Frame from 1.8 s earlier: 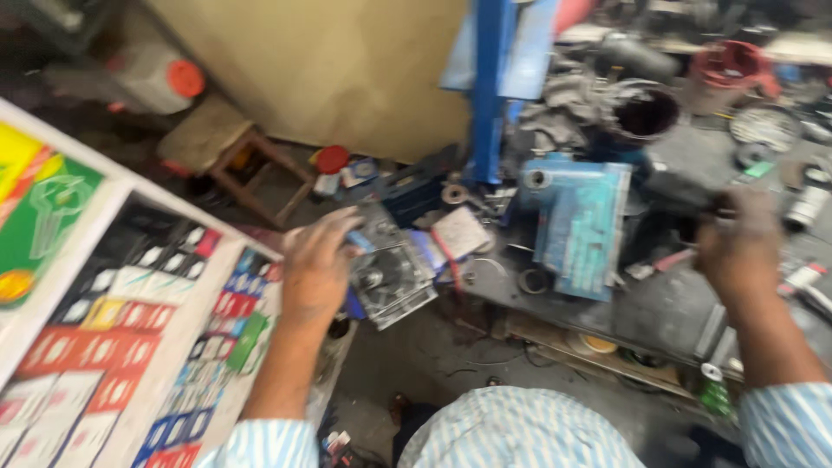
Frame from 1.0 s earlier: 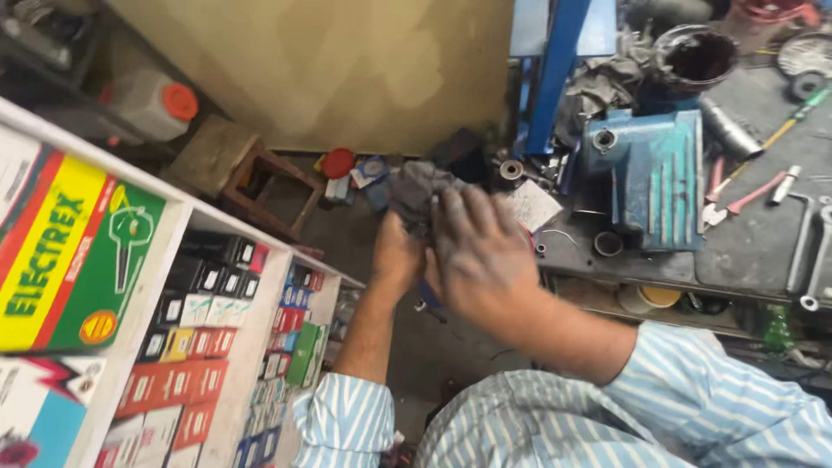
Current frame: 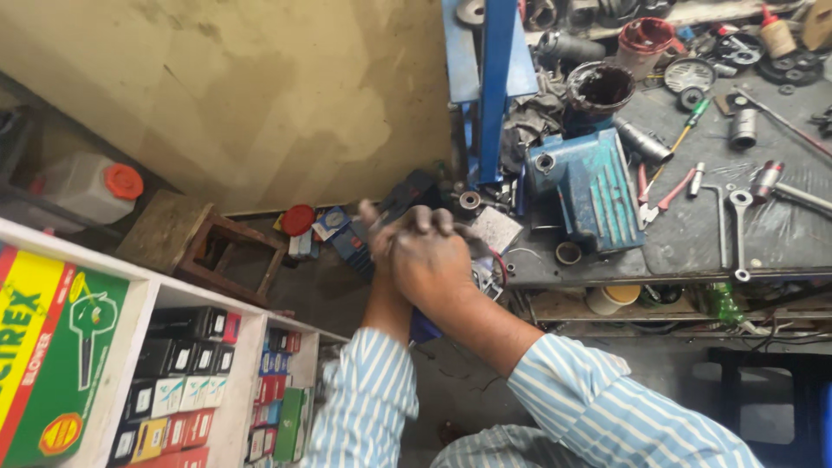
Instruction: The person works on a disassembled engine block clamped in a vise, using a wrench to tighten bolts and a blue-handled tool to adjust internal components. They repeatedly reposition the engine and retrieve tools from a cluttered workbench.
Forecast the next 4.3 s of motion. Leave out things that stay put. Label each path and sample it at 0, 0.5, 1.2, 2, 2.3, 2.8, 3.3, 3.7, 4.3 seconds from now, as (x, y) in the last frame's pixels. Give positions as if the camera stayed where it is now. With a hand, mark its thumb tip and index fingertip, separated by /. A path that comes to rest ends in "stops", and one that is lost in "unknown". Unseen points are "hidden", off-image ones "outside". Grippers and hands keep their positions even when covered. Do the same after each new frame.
dark grey rag: (413, 226) hidden hidden (500, 241) (478, 235) (443, 244) (476, 219) (678, 145) (750, 144)
blue T-handle hex key: hidden hidden hidden hidden hidden hidden (459, 212) (444, 234) (432, 242)
left hand: (363, 202)/(428, 228) (380, 248)/(405, 234) (411, 273)/(418, 254) (448, 249)/(440, 236) (460, 254)/(426, 236) (394, 231)/(386, 230) (439, 259)/(465, 225) (452, 231)/(440, 226) (438, 251)/(433, 229)
right hand: (400, 249)/(410, 242) (395, 262)/(408, 261) (430, 285)/(436, 269) (474, 240)/(443, 218) (460, 239)/(438, 226) (447, 239)/(432, 221) (450, 188)/(440, 196) (684, 148)/(684, 126) (644, 195)/(664, 173)

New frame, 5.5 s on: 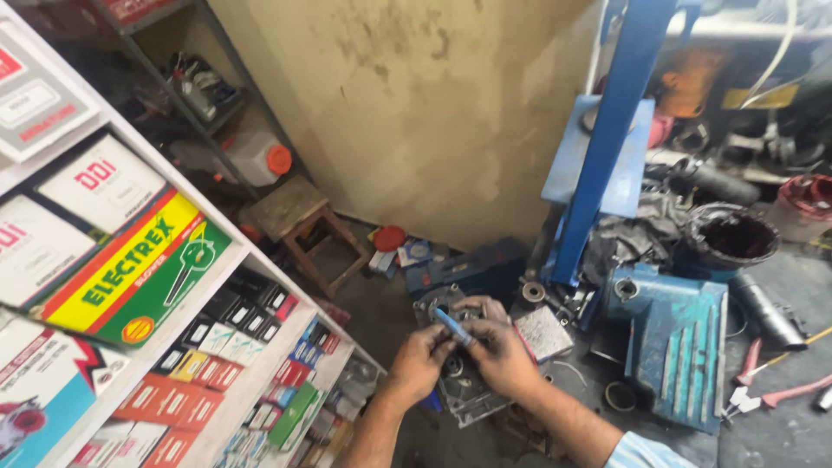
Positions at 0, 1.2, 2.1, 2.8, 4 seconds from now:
blue T-handle hex key: (452, 326) (445, 323) (438, 324) (441, 323) (523, 323)
left hand: (455, 344)/(457, 334) (450, 344)/(448, 329) (445, 346)/(436, 329) (431, 355)/(433, 338) (508, 367)/(506, 354)
right hand: (459, 343)/(452, 333) (442, 343)/(435, 332) (434, 344)/(434, 332) (439, 343)/(437, 334) (536, 363)/(519, 362)

